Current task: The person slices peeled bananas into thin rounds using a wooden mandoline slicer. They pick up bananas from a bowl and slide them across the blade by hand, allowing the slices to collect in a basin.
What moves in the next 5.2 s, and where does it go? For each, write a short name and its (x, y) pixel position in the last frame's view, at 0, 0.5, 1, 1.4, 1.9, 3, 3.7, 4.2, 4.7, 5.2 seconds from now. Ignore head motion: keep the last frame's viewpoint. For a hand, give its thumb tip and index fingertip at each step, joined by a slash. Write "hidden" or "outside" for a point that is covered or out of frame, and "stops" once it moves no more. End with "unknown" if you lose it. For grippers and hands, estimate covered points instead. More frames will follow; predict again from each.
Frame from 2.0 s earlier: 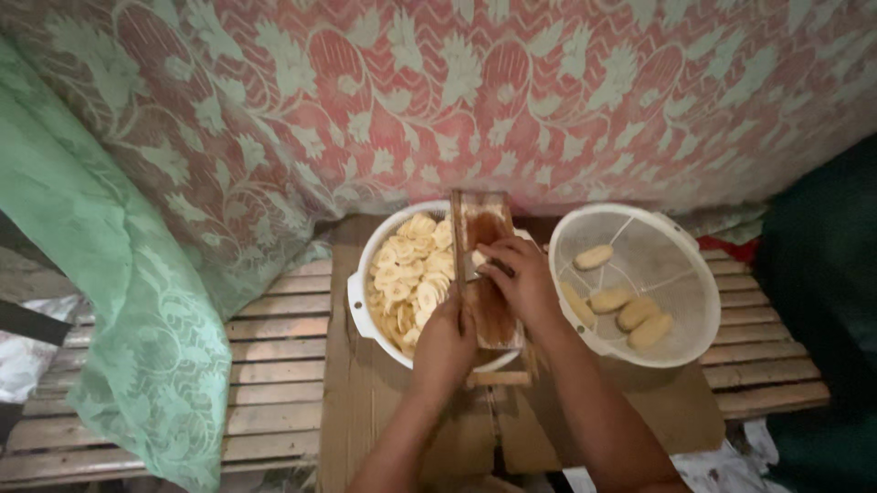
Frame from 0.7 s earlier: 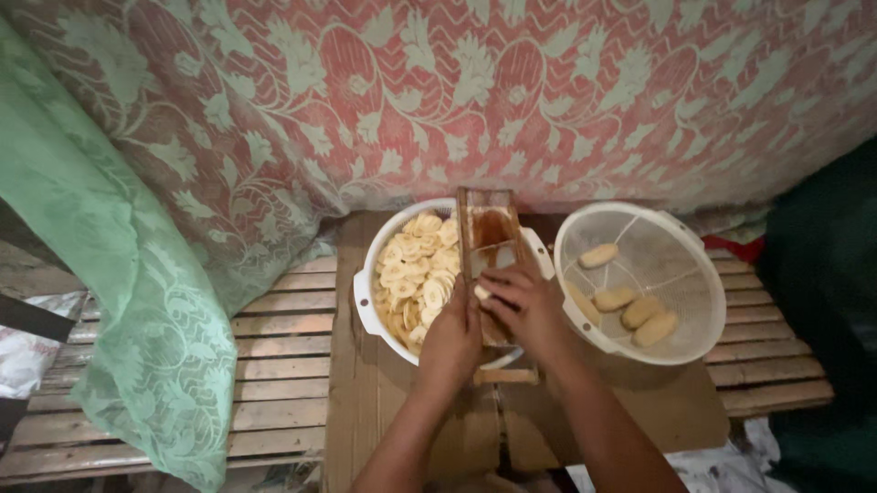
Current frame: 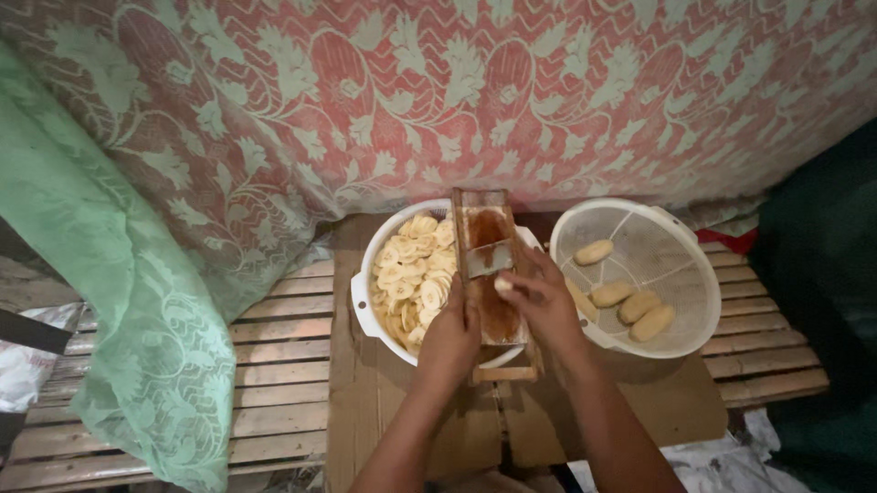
small peeled banana stub: (503, 283) (486, 284) (484, 250) (482, 298) (478, 243) (497, 281) (498, 271) (496, 255) (498, 268) (497, 276)
right hand: (506, 294)/(504, 271) (490, 292)/(488, 273) (486, 256)/(485, 236) (487, 311)/(483, 288) (479, 252)/(480, 231) (496, 287)/(496, 266) (502, 279)/(504, 263) (496, 259)/(500, 246) (500, 274)/(505, 265) (498, 282)/(500, 268)

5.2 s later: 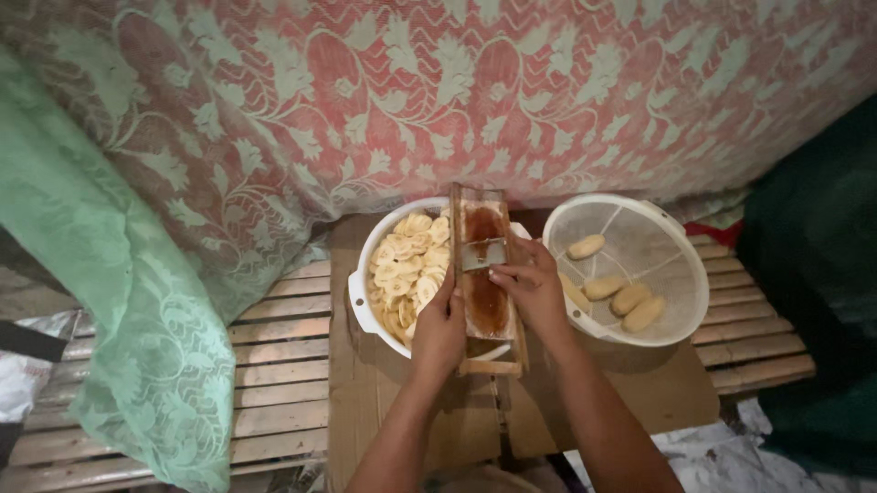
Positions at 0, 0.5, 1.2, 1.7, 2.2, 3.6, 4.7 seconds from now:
peeled banana: (604, 286) (604, 286) (604, 286) (604, 286) (606, 286) (484, 220) (497, 260)
right hand: (495, 278)/(497, 265) (499, 270)/(504, 264) (499, 238)/(503, 233) (583, 204)/(585, 197) (609, 302)/(595, 278) (476, 231)/(493, 209) (489, 274)/(507, 239)

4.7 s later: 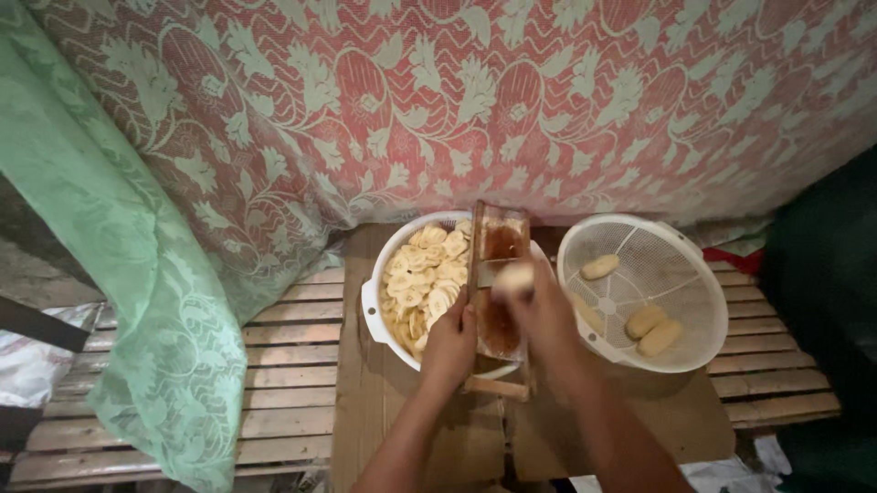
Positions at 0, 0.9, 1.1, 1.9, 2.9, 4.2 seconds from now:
peeled banana: (514, 278) (530, 261) (522, 334) (528, 247) (515, 234) (523, 325)
right hand: (505, 290)/(525, 257) (515, 266)/(535, 249) (512, 333)/(535, 295) (518, 250)/(533, 236) (505, 232)/(526, 216) (517, 331)/(523, 308)

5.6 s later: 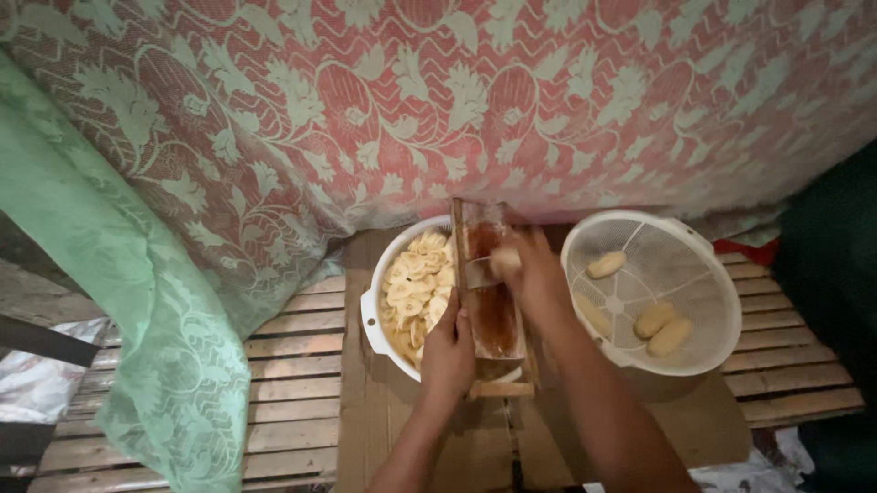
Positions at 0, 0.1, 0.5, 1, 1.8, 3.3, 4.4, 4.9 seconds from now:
peeled banana: (504, 260) (513, 319) (501, 237) (486, 246) (497, 321) (501, 337) (494, 332) (496, 341)
right hand: (500, 263)/(507, 232) (508, 328)/(514, 303) (493, 236)/(502, 207) (483, 251)/(489, 223) (510, 338)/(509, 301) (506, 350)/(506, 324) (500, 349)/(496, 320) (502, 346)/(503, 315)

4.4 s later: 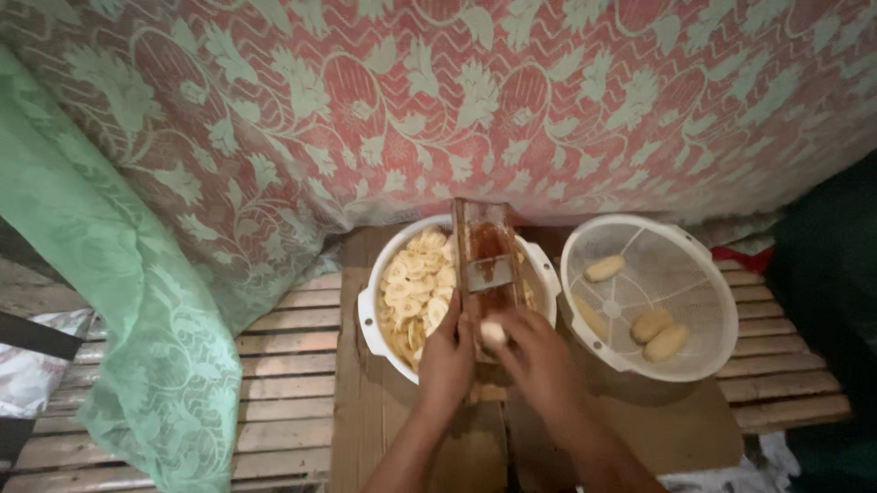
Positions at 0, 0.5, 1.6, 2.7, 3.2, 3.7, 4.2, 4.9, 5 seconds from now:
wooden mandoline slicer: (491, 293) (493, 295) (445, 262) (522, 301) stops
peeled banana: (493, 331) (495, 341) (538, 251) (521, 324) (528, 344) (536, 332) (522, 328) (530, 269) (536, 243)
left hand: (466, 312)/(457, 285) (468, 309)/(457, 280) (401, 283)/(417, 276) (495, 320)/(486, 290) stops
right hand: (499, 348)/(496, 318) (501, 346)/(503, 314) (534, 245)/(538, 235) (528, 338)/(531, 309) (536, 349)/(536, 319) (540, 340)/(547, 315) (530, 335)/(531, 310) (535, 280)/(542, 258) (535, 251)/(542, 232)

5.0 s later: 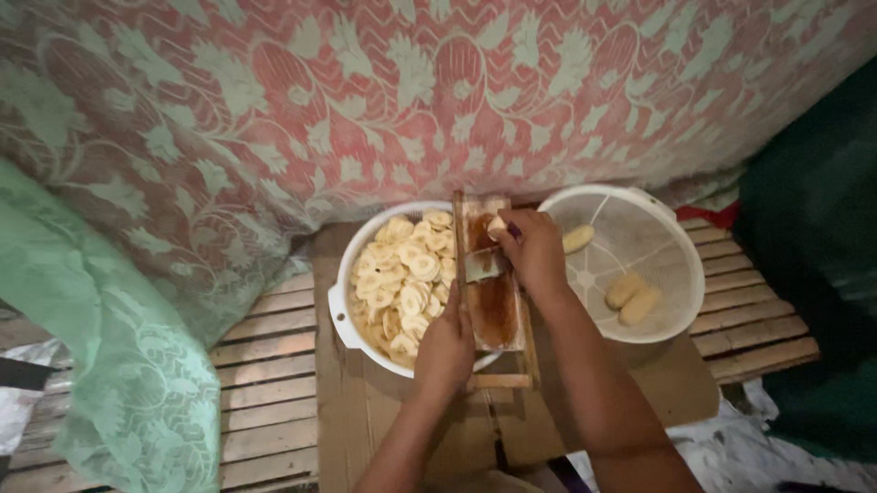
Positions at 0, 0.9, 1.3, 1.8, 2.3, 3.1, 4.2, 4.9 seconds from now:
wooden mandoline slicer: (491, 285) (494, 284) (494, 287) (493, 286) (492, 288) (489, 273) (507, 294) (505, 294)
peeled banana: (497, 226) (504, 266) (486, 313) (496, 309) (499, 282) (499, 278) (506, 261) (504, 283)
left hand: (467, 309)/(452, 280) (467, 309)/(456, 282) (469, 311)/(458, 281) (467, 309)/(456, 281) (467, 306)/(456, 281) (466, 310)/(453, 272) (477, 312)/(470, 287) (475, 312)/(469, 285)
right hand: (498, 234)/(503, 215) (511, 282)/(511, 258) (490, 324)/(492, 300) (496, 317)/(499, 296) (501, 287)/(509, 262) (495, 287)/(504, 266) (505, 273)/(510, 249) (503, 294)/(505, 270)

